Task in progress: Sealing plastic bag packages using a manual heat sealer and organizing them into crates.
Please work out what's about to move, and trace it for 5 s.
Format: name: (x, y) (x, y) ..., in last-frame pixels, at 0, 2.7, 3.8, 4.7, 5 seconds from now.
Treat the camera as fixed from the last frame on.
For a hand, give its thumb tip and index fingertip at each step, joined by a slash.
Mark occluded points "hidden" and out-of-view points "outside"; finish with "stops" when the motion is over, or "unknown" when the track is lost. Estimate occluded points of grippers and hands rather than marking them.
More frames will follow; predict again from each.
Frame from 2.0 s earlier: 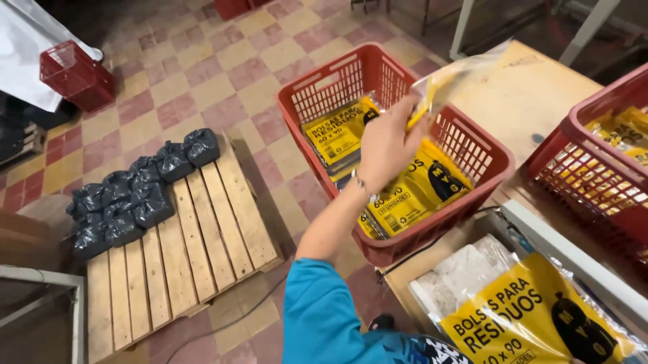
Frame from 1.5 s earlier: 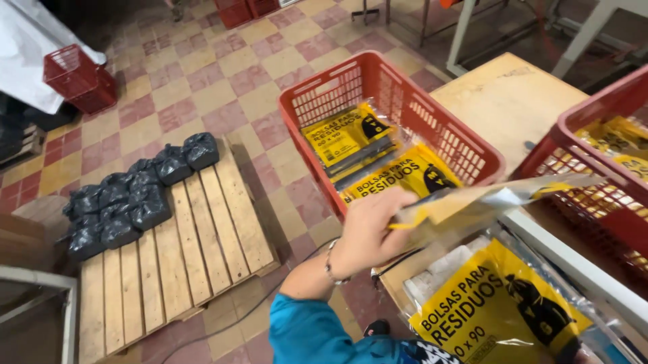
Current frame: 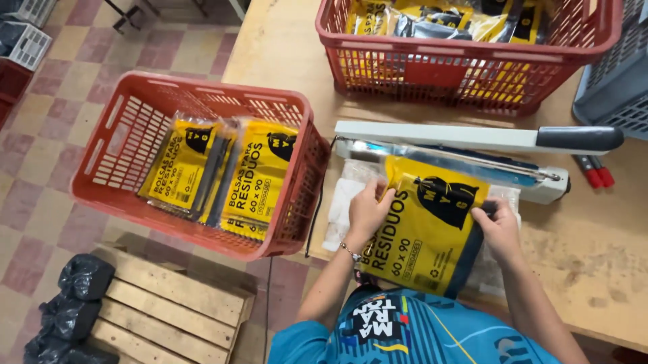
yellow trash bag package: (425, 227) (416, 199) (431, 213) (432, 215) (425, 207)
white heat sealer lever with black handle: (476, 136) (476, 136) (476, 136) (456, 151) (450, 151)
left hand: (396, 188)/(387, 185) (380, 169)/(371, 182) (381, 164)/(384, 161) (391, 179)/(380, 168) (295, 150)/(292, 151)

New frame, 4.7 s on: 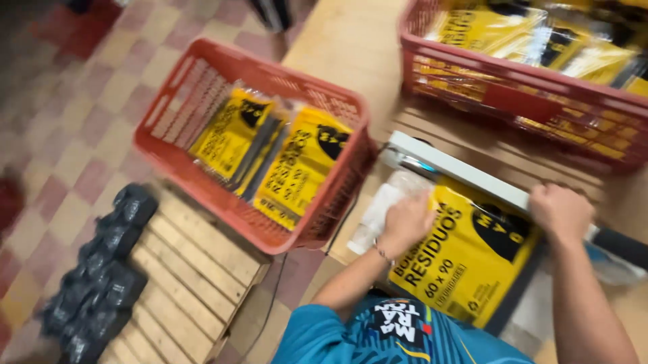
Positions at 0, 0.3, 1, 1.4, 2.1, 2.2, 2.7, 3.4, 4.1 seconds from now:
yellow trash bag package: (468, 258) (462, 249) (462, 249) (467, 246) (458, 248) (458, 251) (406, 233) (534, 28) (534, 28)
yellow trash bag package: (304, 164) (304, 164) (306, 162) (311, 168) (307, 163) (307, 163) (305, 164) (276, 108) (474, 273)
white heat sealer lever with black handle: (516, 197) (508, 195) (516, 195) (556, 197) stops
left hand: (433, 209)/(425, 195) (341, 161)/(338, 161) (302, 146)/(289, 152) (288, 135)/(290, 138) (309, 141)/(299, 141) (309, 143)/(300, 140) (306, 146)/(297, 139) (265, 118)/(259, 117) (435, 231)/(428, 215)
right hand: (543, 187)/(543, 197) (543, 186)/(545, 195) (540, 179)/(537, 191) (497, 237)/(512, 231) (480, 260)/(536, 272) (478, 258)/(533, 272) (440, 249)/(449, 237) (483, 183)/(486, 166) (522, 274)/(531, 258)

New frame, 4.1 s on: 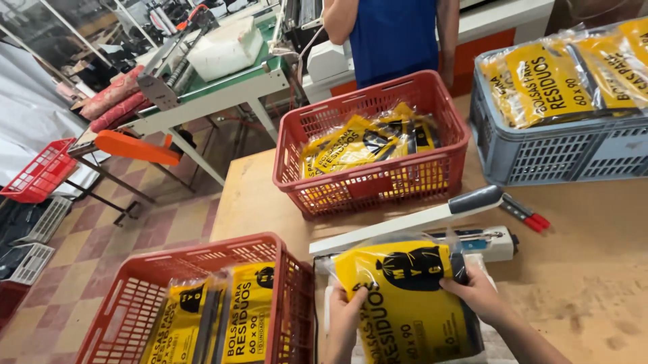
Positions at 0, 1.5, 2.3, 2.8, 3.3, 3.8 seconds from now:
left hand: (364, 288)/(355, 280) (357, 265)/(356, 267) stops
right hand: (441, 281)/(438, 267) (450, 241)/(455, 243) (454, 244)/(455, 242) (456, 243)/(453, 240) (452, 245)/(447, 241) (418, 232)/(424, 240)

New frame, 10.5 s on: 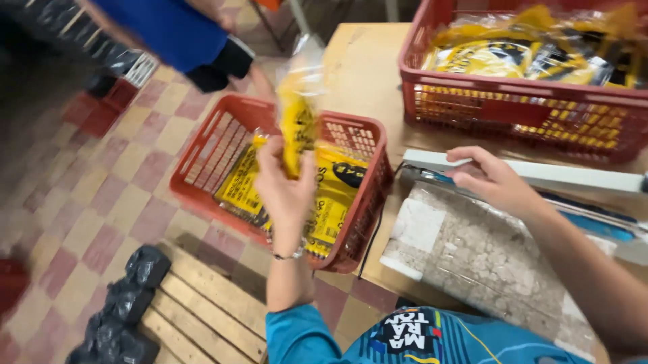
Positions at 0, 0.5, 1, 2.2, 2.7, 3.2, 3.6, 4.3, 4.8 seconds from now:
yellow trash bag package: (299, 116) (494, 242) (494, 261) (498, 253) (490, 251) (490, 251) (490, 251) (485, 258) (515, 125)
white heat sealer lever with black handle: (542, 174) (542, 174) (542, 174) (537, 187) (524, 187) (516, 187) (562, 186) stops
left hand: (308, 154)/(289, 144) (453, 224)/(432, 196) (451, 200)/(447, 198) (450, 195)/(448, 185) (324, 162)/(320, 164) (326, 186)/(307, 184) (318, 181)/(309, 187) stops
right hand: (457, 174)/(450, 155) (543, 236)/(550, 226) (576, 224)/(574, 224) (551, 180)/(560, 192) unknown

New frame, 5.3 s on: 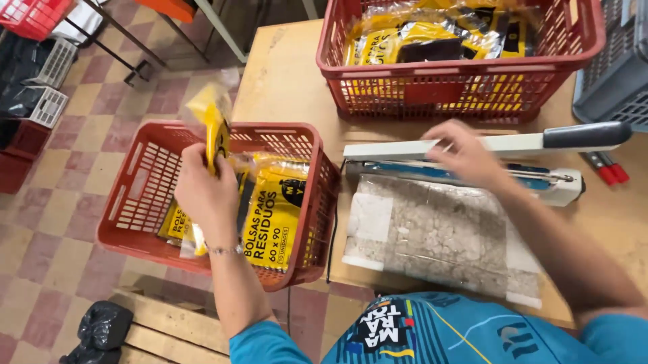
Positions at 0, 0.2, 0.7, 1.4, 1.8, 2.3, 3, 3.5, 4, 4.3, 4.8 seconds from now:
yellow trash bag package: (211, 147) (255, 135) (443, 237) (442, 228) (442, 226) (442, 222) (442, 222) (442, 222) (445, 225) (428, 231) (399, 156)
yellow trash bag package: (275, 214) (275, 214) (275, 214) (275, 214) (275, 214) (275, 214) (279, 212) (276, 208) (273, 211) (270, 207) (237, 183)
white heat sealer lever with black handle: (486, 144) (486, 144) (486, 144) (486, 144) (474, 157) (459, 168) (464, 161) (471, 150) (486, 140) stops
left hand: (222, 160)/(211, 156) (270, 189)/(248, 188) (405, 199)/(385, 180) (391, 178)/(387, 180) (391, 178)/(387, 179) (377, 213)/(370, 207) (264, 194)/(257, 197) (272, 195)/(258, 192) (269, 195)/(260, 193) (261, 190)/(255, 188) (209, 170)/(202, 174)
right hand: (429, 152)/(426, 135) (410, 204)/(412, 158) (479, 214)/(494, 206) (481, 173)/(492, 180) (455, 139)/(468, 144) (455, 147)/(475, 162) (455, 142)/(474, 160) (466, 125)/(475, 133) (463, 215)/(511, 217) (445, 222)/(475, 224) (429, 158)/(442, 144)

